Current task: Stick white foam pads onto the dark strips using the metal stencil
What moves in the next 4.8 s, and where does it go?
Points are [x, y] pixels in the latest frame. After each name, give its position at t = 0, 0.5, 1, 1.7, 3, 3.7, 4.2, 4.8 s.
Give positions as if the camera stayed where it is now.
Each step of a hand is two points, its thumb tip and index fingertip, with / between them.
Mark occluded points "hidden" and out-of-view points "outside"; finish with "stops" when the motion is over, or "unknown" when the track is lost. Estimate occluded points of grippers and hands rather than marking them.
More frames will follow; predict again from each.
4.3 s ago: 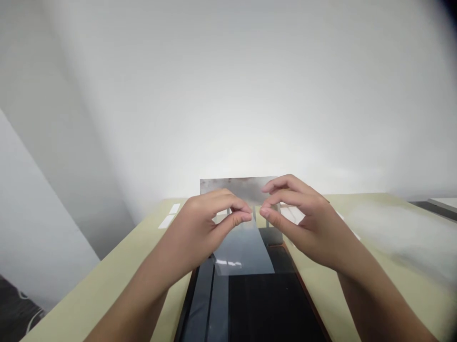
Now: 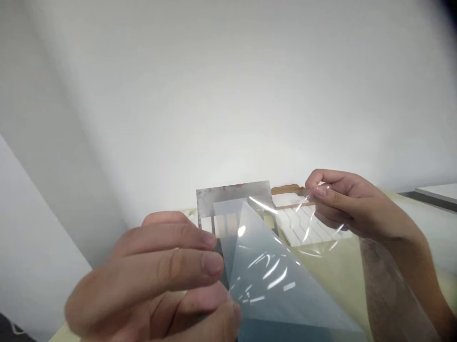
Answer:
dark translucent strip: hidden hidden [221, 319] [243, 333] [242, 319] [234, 327] [238, 320] [238, 312]
dark translucent strip: [289, 294] [260, 295] [235, 295] [255, 317] [263, 311] [268, 305] [263, 302] [260, 300]
dark translucent strip: [228, 228] [239, 204] [312, 297] outside stops
clear plastic sleeve: [293, 252] [300, 249] [360, 305] [382, 324] [380, 340] stops
right hand: [312, 191]/[315, 204] [303, 183]/[306, 195] [348, 263]/[354, 267] [357, 273]/[361, 270] [258, 333]/[254, 278] [267, 330]/[255, 275] [260, 315]/[254, 275] [287, 298]/[278, 262]

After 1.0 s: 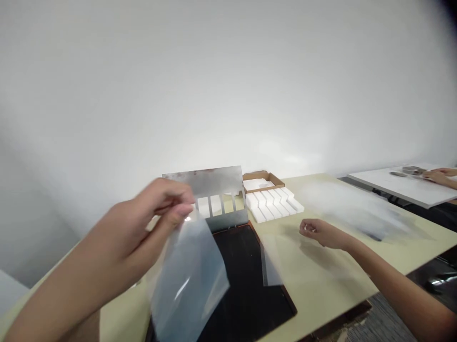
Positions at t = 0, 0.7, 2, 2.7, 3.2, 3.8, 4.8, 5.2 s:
dark translucent strip: [184, 280] [210, 297] [211, 289] [203, 297] [207, 291] [207, 285] stops
dark translucent strip: [202, 266] [222, 285] [230, 281] [234, 275] [230, 274] stops
dark translucent strip: [271, 261] [289, 291] stops
clear plastic sleeve: [303, 261] [316, 271] [313, 280] [313, 280] [313, 280] [313, 280] [316, 271] [316, 273]
left hand: [187, 212]/[190, 205] [233, 317]/[249, 313] [216, 282]/[217, 258] [216, 293]/[216, 259] [216, 278]/[215, 253] [215, 273]/[213, 252] [223, 278]/[226, 253] [223, 275]/[224, 251]
right hand: [298, 233]/[302, 235] [304, 239]/[306, 237] [225, 299]/[224, 256] [233, 295]/[224, 253] [227, 284]/[223, 253] [251, 266]/[245, 239] [304, 263]/[299, 247] [305, 262]/[303, 251]

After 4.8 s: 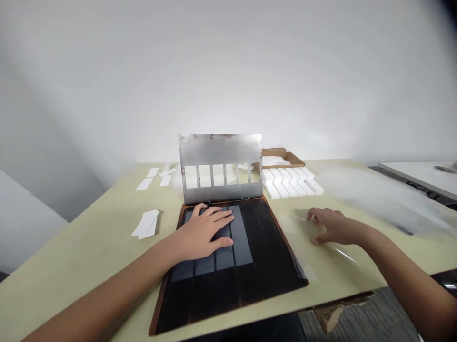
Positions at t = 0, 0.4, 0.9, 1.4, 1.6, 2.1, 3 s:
dark translucent strip: [301, 259] [301, 259] [301, 259] [296, 251] [254, 208] [194, 162] [209, 150]
clear plastic sleeve: [328, 250] [328, 252] [325, 251] [322, 246] [287, 213] [222, 159] [234, 140]
left hand: [232, 241]/[235, 220] [233, 238]/[234, 217] [197, 168]/[205, 148] [164, 175]/[174, 141] [199, 148]/[211, 125] [219, 150]/[228, 158] [223, 150]/[230, 149]
right hand: [314, 241]/[311, 226] [316, 240]/[315, 230] [308, 232]/[301, 221] [299, 223]/[308, 229] [287, 186]/[289, 193] [234, 153]/[236, 171] [231, 151]/[233, 162]

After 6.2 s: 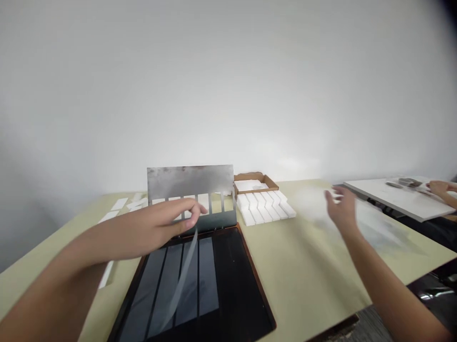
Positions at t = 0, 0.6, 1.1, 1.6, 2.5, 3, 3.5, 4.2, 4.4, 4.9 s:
dark translucent strip: hidden [224, 241] [227, 272] [231, 294] [234, 285] [233, 278] [233, 276] [231, 277] [230, 274] [229, 272]
right hand: [316, 189]/[319, 186] [228, 241]/[225, 223] [232, 250]/[214, 239] [233, 251]/[227, 257] [234, 249]/[223, 246] [234, 251]/[221, 244] [235, 251]/[222, 243] [233, 251]/[221, 243] [229, 258]/[217, 245] [226, 267]/[211, 252]

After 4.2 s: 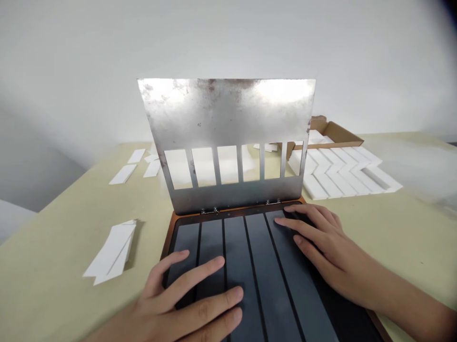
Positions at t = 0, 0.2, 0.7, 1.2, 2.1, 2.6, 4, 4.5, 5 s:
slotted metal stencil: [232, 146] [232, 146] [232, 146] [232, 146] [232, 146] [232, 146] [232, 146] [232, 146] [241, 162]
left hand: outside/[237, 317] outside/[236, 318] outside/[217, 274] outside/[216, 275] [175, 282]/[192, 249] [176, 281]/[192, 250] [177, 277]/[192, 246] [11, 245]/[54, 196] [118, 263]/[131, 232]
right hand: [299, 238]/[277, 222] [297, 251]/[274, 228] [293, 265]/[267, 238] [298, 252]/[275, 228] [295, 250]/[277, 229] [295, 250]/[276, 224] [295, 250]/[276, 224] [296, 205]/[284, 172] [227, 51]/[247, 85]

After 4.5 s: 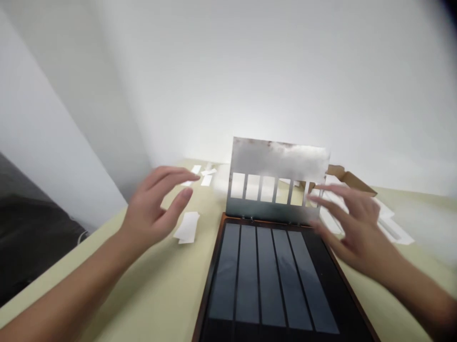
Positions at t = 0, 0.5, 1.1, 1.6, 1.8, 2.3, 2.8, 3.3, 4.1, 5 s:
slotted metal stencil: [276, 181] [279, 186] [277, 289] stops
small stack of white foam pads: [187, 227] [187, 227] [187, 222] [186, 210] [184, 209] [190, 219] [193, 219] [186, 222] [229, 258] [255, 258]
left hand: [192, 198]/[199, 183] [187, 234]/[194, 217] [186, 230]/[192, 215] [187, 217]/[194, 201] [180, 220]/[191, 200] [188, 222]/[193, 209] [193, 223]/[196, 210] [185, 226]/[188, 212] [222, 282]/[244, 237] [251, 281]/[264, 241]
right hand: [314, 218]/[308, 196] [291, 141]/[293, 149] outside outside outside outside/[303, 322] outside/[310, 314] [326, 279]/[314, 258] [325, 278]/[312, 262] [324, 281]/[310, 269]

